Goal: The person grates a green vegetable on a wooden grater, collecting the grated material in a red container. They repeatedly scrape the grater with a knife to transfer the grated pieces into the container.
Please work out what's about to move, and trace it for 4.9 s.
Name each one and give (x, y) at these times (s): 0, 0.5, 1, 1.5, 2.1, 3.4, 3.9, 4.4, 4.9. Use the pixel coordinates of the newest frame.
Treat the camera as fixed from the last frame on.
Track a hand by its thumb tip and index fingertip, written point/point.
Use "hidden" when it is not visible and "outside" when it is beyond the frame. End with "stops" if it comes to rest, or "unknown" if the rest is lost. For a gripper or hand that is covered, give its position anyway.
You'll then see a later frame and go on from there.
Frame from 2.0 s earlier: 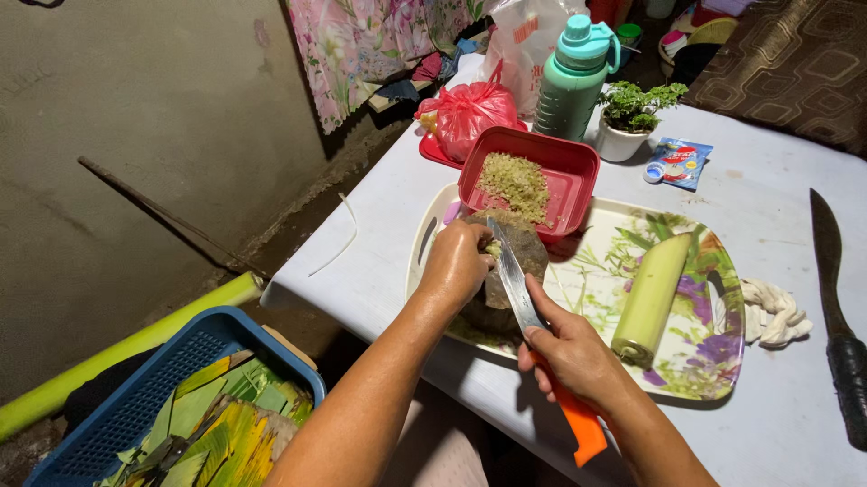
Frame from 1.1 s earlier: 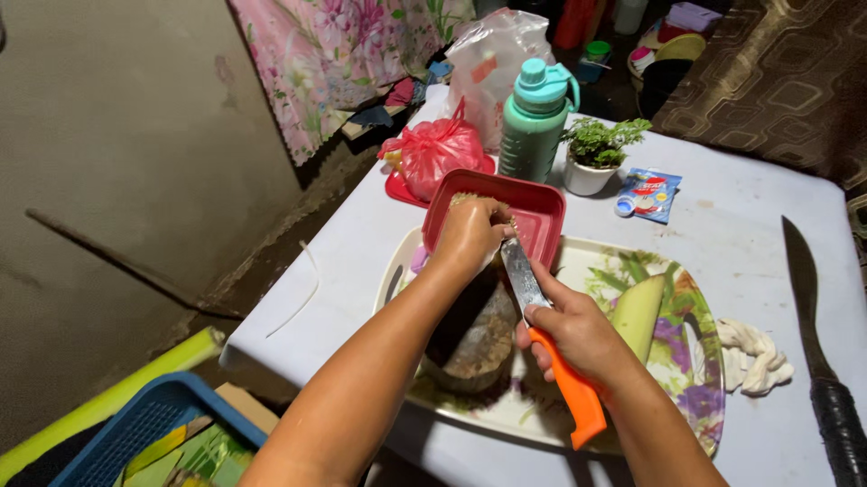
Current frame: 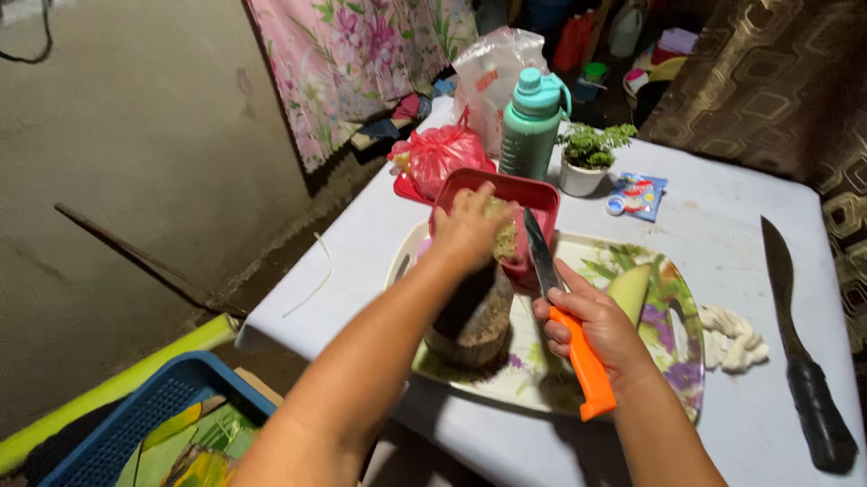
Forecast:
orange-handled knife: (562, 311) (515, 379) (492, 376) (573, 353) (676, 397) hidden (634, 373) stops
short pale green banana stem piece: (626, 300) (626, 300) (626, 300) (626, 300) (629, 313) (590, 316) (576, 312) (577, 317) (583, 324)
left hand: (486, 241)/(515, 208) (436, 282)/(440, 263) (452, 272)/(447, 265) (492, 218)/(496, 199) (642, 367)/(609, 295) (574, 337)/(583, 319) (582, 343)/(566, 316) (562, 332)/(563, 310) (577, 340)/(570, 323)
right hand: (555, 293)/(545, 258) (504, 360)/(503, 315) (484, 362)/(490, 314) (558, 344)/(562, 295) (655, 396)/(682, 350) (607, 362)/(617, 334) (571, 372)/(590, 325) (573, 366)/(584, 332) (578, 358)/(572, 343)

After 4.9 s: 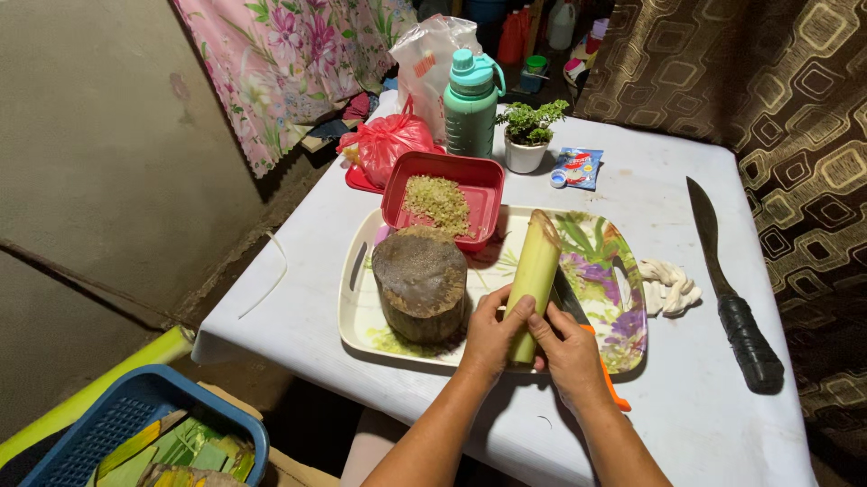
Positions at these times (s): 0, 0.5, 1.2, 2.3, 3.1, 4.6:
left hand: (527, 299)/(521, 287) (498, 290)/(521, 289) (511, 290)/(511, 281) (516, 293)/(507, 279) (527, 299)/(508, 281) (555, 325)/(517, 271)
right hand: (530, 316)/(525, 305) (537, 318)/(537, 295) (538, 318)/(527, 306) (531, 294)/(525, 296) (540, 295)/(546, 298) (557, 296)/(556, 280)

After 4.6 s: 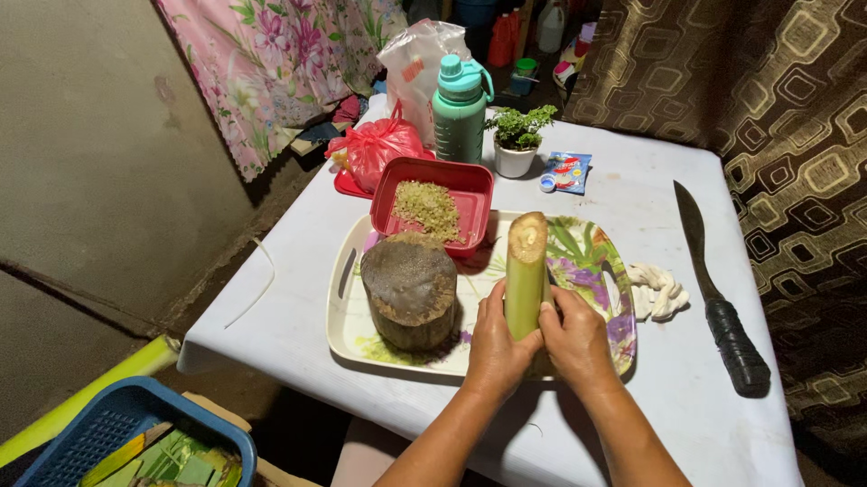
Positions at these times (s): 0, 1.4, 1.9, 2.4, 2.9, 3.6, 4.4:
short pale green banana stem piece: (526, 281) (530, 288) (509, 291) (490, 290) (489, 307) stops
left hand: (545, 331)/(506, 278) (544, 337)/(513, 289) (516, 310)/(483, 272) (506, 315)/(493, 285) (452, 272)/(439, 237) (457, 253)/(437, 221) (447, 251)/(423, 218)
right hand: (546, 303)/(545, 286) (545, 303)/(542, 297) (535, 304)/(543, 277) (537, 337)/(545, 309) (517, 303)/(538, 264) (514, 267)/(531, 229) (507, 270)/(523, 230)

